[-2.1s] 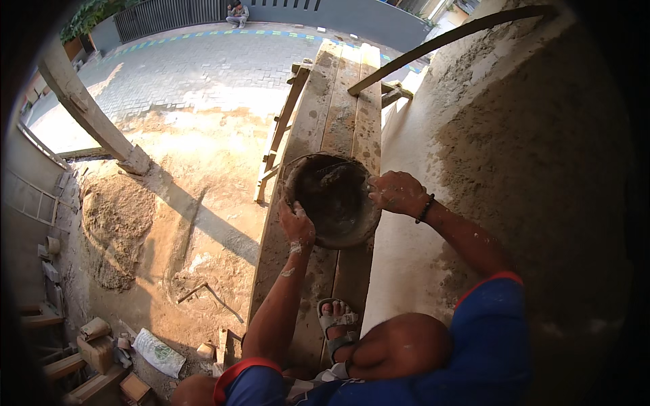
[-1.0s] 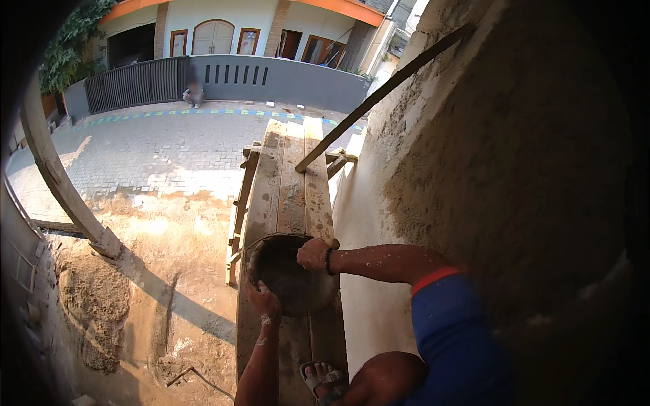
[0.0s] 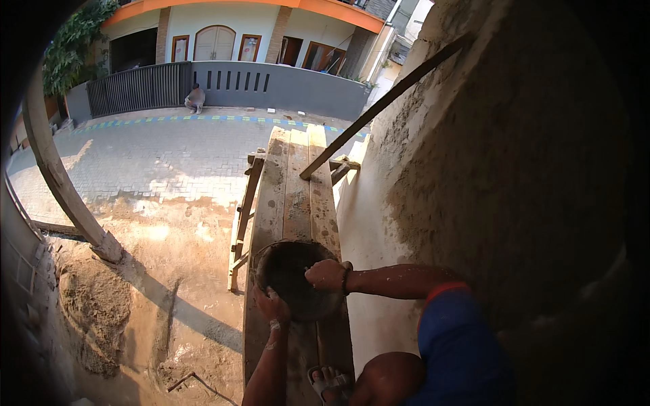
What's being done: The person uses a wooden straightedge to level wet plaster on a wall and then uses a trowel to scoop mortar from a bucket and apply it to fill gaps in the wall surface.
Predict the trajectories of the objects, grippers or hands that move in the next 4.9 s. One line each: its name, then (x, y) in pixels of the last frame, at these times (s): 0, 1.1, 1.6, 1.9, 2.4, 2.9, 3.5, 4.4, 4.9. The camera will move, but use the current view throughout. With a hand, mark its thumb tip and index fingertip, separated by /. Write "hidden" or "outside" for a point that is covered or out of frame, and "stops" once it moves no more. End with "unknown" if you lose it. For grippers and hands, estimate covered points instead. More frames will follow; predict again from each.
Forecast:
black mortar bucket: (299, 280) (301, 280) (303, 279) (298, 281) (303, 280) (301, 281) (292, 283) (296, 312) (301, 309)
trowel with wooden handle: (303, 279) (305, 289) (315, 277) (307, 284) (314, 280) (314, 270) (302, 271) (305, 290) (308, 318)
left hand: (269, 287)/(258, 282) (270, 286)/(260, 282) (272, 286)/(261, 277) (270, 288)/(259, 282) (271, 286)/(261, 279) (274, 288)/(248, 281) (272, 309)/(261, 302) (271, 336)/(266, 323) (272, 324)/(267, 309)
right hand: (316, 282)/(317, 277) (322, 293)/(319, 290) (323, 278)/(325, 275) (329, 291)/(330, 286) (326, 281)/(329, 279) (328, 279)/(329, 278) (309, 288)/(310, 285) (317, 309)/(320, 307) (326, 330)/(330, 327)

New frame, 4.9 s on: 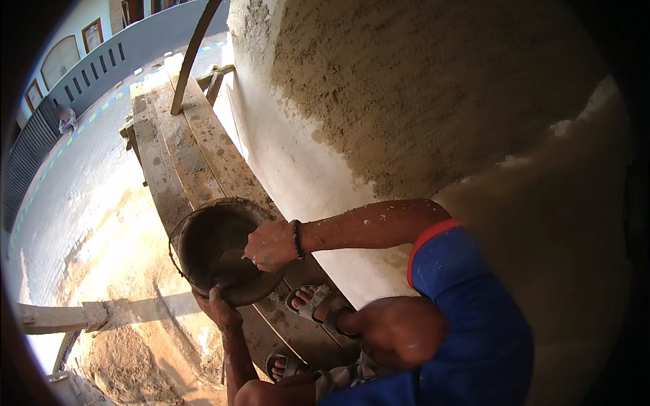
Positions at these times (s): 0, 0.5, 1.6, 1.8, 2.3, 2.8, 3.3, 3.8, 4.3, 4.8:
trowel with wooden handle: (240, 260) (241, 245) (254, 244) (232, 214) (249, 239) (238, 242) (255, 259) (227, 239) (234, 212) (244, 250)
left hand: (215, 288)/(202, 274) (214, 288)/(202, 272) (223, 284)/(202, 270) (217, 286)/(196, 273) (227, 280)/(205, 266) (222, 282)/(199, 271) (219, 279)/(197, 262) stops
right hand: (265, 261)/(267, 255) (262, 252)/(263, 246) (275, 248)/(276, 241) (253, 221)/(254, 218) (262, 231)/(262, 227) (264, 245)/(267, 239) (277, 258)/(277, 251) (247, 240)/(248, 237) (260, 216)/(260, 213) (268, 257)/(267, 252)

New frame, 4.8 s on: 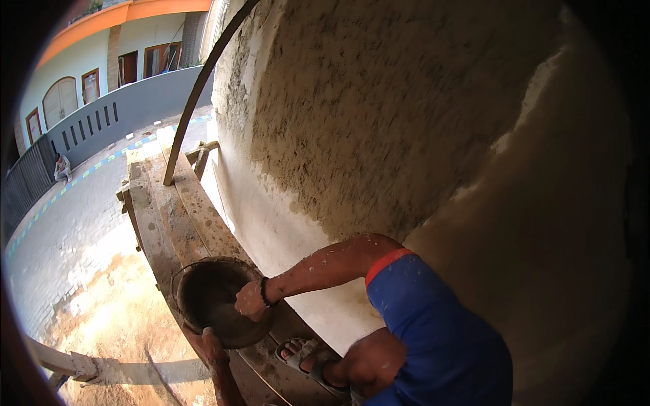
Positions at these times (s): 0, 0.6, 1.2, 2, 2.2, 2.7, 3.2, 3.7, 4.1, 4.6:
black mortar bucket: (224, 302) (220, 306) (222, 305) (230, 315) (232, 324) (240, 325) stops
trowel with wooden handle: (232, 307) (237, 308) (240, 317) (256, 308) (261, 299) (256, 338) (246, 323) (254, 318) (265, 279) (260, 333)
left hand: (206, 331)/(186, 319) (211, 332)/(192, 318) (209, 335)/(190, 322) (224, 348)/(207, 339) (226, 352)/(206, 342) (228, 358)/(208, 347) (230, 355)/(211, 342) (226, 349)/(206, 334) stops
right hand: (254, 312)/(253, 309) (259, 309)/(262, 305) (260, 320)/(262, 314) (287, 321)/(284, 315) (291, 306)/(290, 302) (272, 338)/(274, 333) (265, 326)/(268, 322) (273, 318)/(272, 314) (288, 284)/(282, 277) (279, 333)/(277, 324)

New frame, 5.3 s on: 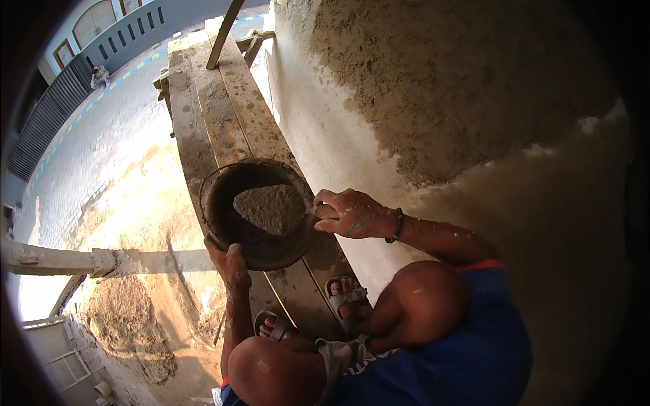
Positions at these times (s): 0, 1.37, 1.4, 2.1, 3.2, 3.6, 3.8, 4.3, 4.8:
black mortar bucket: (259, 214) (269, 215) (267, 216) (269, 211) (280, 215) (282, 213) (271, 216) (278, 214) (279, 214)
trowel with wooden handle: (288, 210) (294, 227) (293, 228) (357, 205) (302, 225) (306, 221) (308, 201) (500, 105) (317, 188)
left hand: (235, 246)/(219, 227) (251, 246)/(224, 227) (250, 246)/(224, 227) (240, 243)/(222, 221) (263, 249)/(235, 227) (258, 248)/(231, 226) (247, 250)/(218, 231) (253, 247)/(229, 224) (258, 249)/(231, 228)
right hand: (325, 225)/(326, 208) (313, 229)/(309, 221) (312, 232)/(307, 224) (403, 230)/(398, 202) (321, 229)/(310, 219) (324, 233)/(316, 220) (351, 220)/(345, 198) (509, 115)/(509, 106) (354, 193)/(345, 184)

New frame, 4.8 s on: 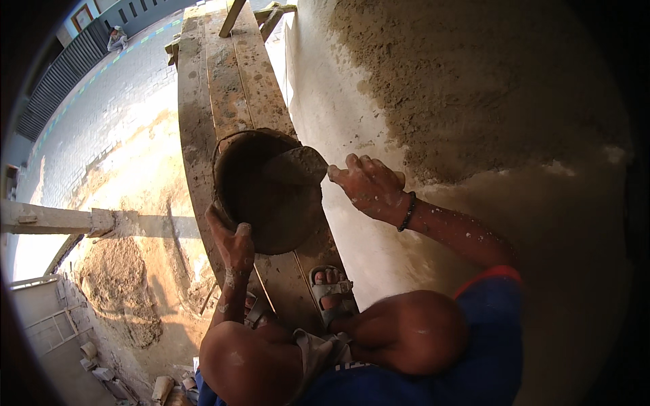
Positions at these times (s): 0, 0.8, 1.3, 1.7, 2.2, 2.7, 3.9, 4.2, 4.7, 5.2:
black mortar bucket: (268, 192) (264, 191) (248, 193) (255, 191) (266, 190) (260, 193) (262, 190) (271, 193) (262, 193) (251, 194)
trowel with wooden handle: (313, 168) (286, 198) (317, 128) (456, 69) (298, 180) (282, 201) (319, 169) (302, 190) (286, 199) (283, 141)
left hand: (241, 227)/(217, 201) (239, 226)/(213, 201) (220, 226)/(203, 201) (225, 226)/(202, 201) (247, 228)/(220, 202) (240, 231)/(214, 205) (241, 227)/(212, 201) (258, 231)/(229, 205) (246, 231)/(218, 203) (221, 226)/(204, 200)
right hand: (352, 180)/(343, 169) (315, 211)/(307, 195) (363, 145)/(359, 128) (459, 82)/(462, 76) (322, 188)/(310, 176) (311, 212)/(303, 195) (361, 180)/(355, 165) (326, 194)/(315, 184) (312, 212)/(309, 197) (333, 164)/(328, 135)

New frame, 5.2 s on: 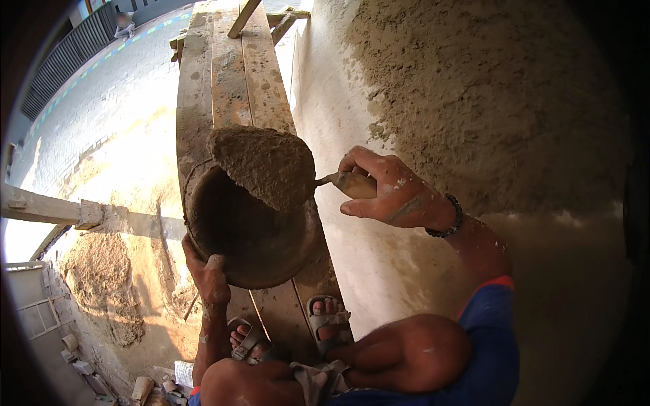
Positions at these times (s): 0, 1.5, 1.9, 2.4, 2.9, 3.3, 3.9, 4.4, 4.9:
black mortar bucket: (252, 223) (270, 227) (256, 220) (245, 218) (265, 214) (271, 224) (264, 227) (269, 221) (268, 216)
trowel with wooden handle: (295, 175) (294, 247) (283, 219) (318, 103) (443, 89) (308, 200) (285, 235) (348, 143) (586, 70)
left hand: (218, 258)/(199, 226) (250, 269)/(222, 232) (223, 255)/(201, 226) (211, 255)/(194, 224) (226, 251)/(204, 218) (252, 261)/(226, 224) (242, 262)/(218, 225) (222, 252)/(200, 219) (229, 245)/(210, 212)
right hand: (349, 207)/(346, 171) (311, 259)/(302, 240) (320, 239)/(316, 219) (378, 131)/(370, 109) (457, 128)/(452, 113) (330, 208)/(325, 193) (309, 251)/(305, 233) (408, 207)/(409, 155) (581, 73)/(580, 69)

